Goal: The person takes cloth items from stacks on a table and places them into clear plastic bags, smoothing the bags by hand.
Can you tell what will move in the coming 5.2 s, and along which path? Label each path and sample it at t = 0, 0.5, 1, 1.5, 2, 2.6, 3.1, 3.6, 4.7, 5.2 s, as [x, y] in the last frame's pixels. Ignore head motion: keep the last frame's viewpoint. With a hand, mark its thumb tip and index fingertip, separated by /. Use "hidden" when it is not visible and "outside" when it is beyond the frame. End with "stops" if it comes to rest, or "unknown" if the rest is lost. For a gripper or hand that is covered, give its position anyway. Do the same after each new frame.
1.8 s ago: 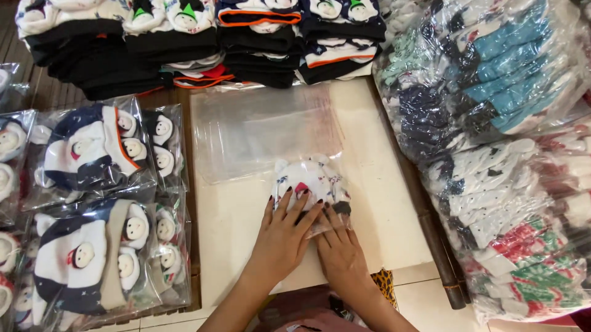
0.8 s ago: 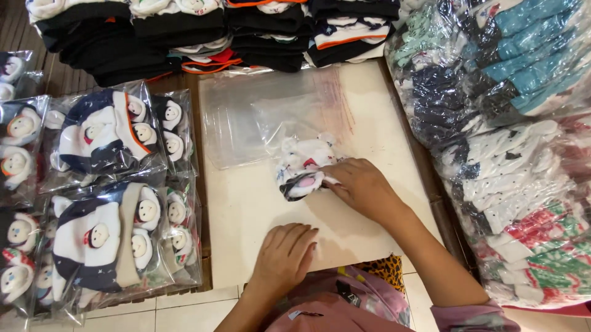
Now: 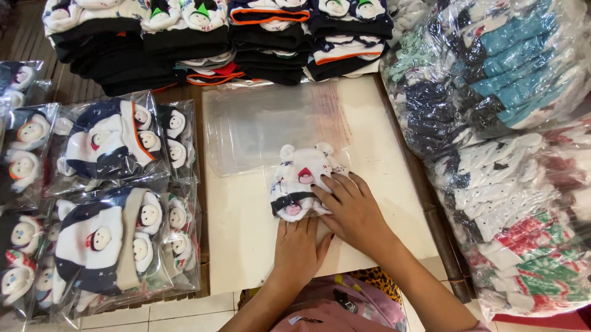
white patterned baby hat and booties set: [306, 182] [311, 182] [310, 179] [304, 157] [296, 142] [299, 143] [299, 143] [299, 145] stops
clear plastic bag: [307, 192] [312, 196] [312, 190] [305, 166] [297, 158] [298, 157] [303, 159] [302, 166] stops
left hand: [332, 235]/[317, 212] [334, 250]/[322, 214] [334, 250]/[326, 211] [337, 248]/[322, 212] [338, 246]/[322, 212] [333, 248]/[320, 210] [276, 235]/[294, 224] [304, 158]/[294, 132] [294, 136]/[288, 114] [296, 140]/[286, 120]
right hand: [322, 218]/[314, 186] [323, 244]/[329, 215] [300, 247]/[307, 210] [305, 216]/[302, 185] [297, 192]/[296, 169] [303, 214]/[307, 184] [374, 233]/[357, 226] [305, 149]/[313, 126] [305, 131]/[313, 107] [298, 137]/[312, 116]

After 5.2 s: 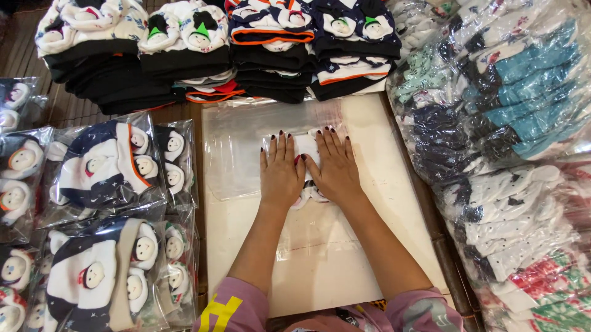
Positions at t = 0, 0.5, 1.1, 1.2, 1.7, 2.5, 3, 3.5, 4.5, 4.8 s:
white patterned baby hat and booties set: [306, 168] [307, 168] [307, 168] [307, 168] [306, 171] [310, 171] [310, 171] [310, 171] [316, 173] [316, 173]
clear plastic bag: [308, 187] [309, 189] [310, 190] [310, 189] [310, 193] [314, 193] [314, 192] [312, 187] [318, 178] [318, 177]
left hand: [302, 160]/[291, 138] [303, 161]/[291, 139] [301, 160]/[290, 138] [302, 160]/[291, 138] [302, 177]/[292, 147] [267, 216]/[266, 216] [268, 219]/[269, 220] [260, 215]/[265, 210] [277, 213]/[264, 197] [276, 214]/[264, 189]
right hand: [304, 158]/[318, 136] [304, 158]/[319, 135] [304, 157]/[321, 135] [304, 156]/[321, 135] [308, 175]/[322, 135] [372, 201]/[370, 199] [365, 206]/[365, 205] [366, 201]/[363, 197] [372, 206]/[372, 199] [370, 206]/[371, 203]

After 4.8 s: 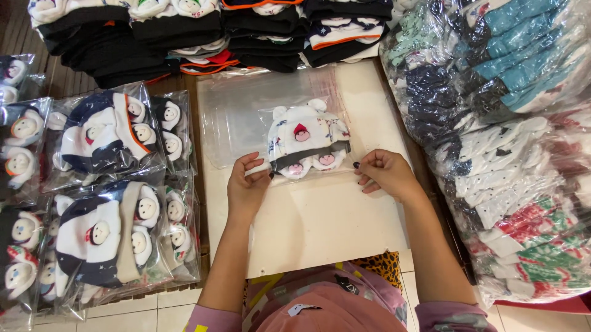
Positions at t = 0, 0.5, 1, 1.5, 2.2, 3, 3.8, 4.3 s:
white patterned baby hat and booties set: [307, 139] [307, 142] [303, 141] [304, 142] [303, 141] [300, 145] [308, 154] [312, 164]
clear plastic bag: [308, 141] [307, 144] [303, 141] [304, 142] [303, 141] [300, 145] [309, 153] [311, 164]
left hand: [269, 179]/[257, 155] [294, 152]/[290, 128] [305, 157]/[293, 131] [305, 158]/[294, 132] [304, 157]/[294, 133] [292, 140]/[276, 117] [272, 171]/[275, 165] [286, 179]/[278, 160]
right hand: [360, 169]/[362, 166] [321, 139]/[327, 110] [307, 149]/[309, 121] [306, 148]/[309, 122] [307, 149]/[308, 125] [306, 140]/[315, 111] [309, 192]/[299, 171] [336, 209]/[333, 184]

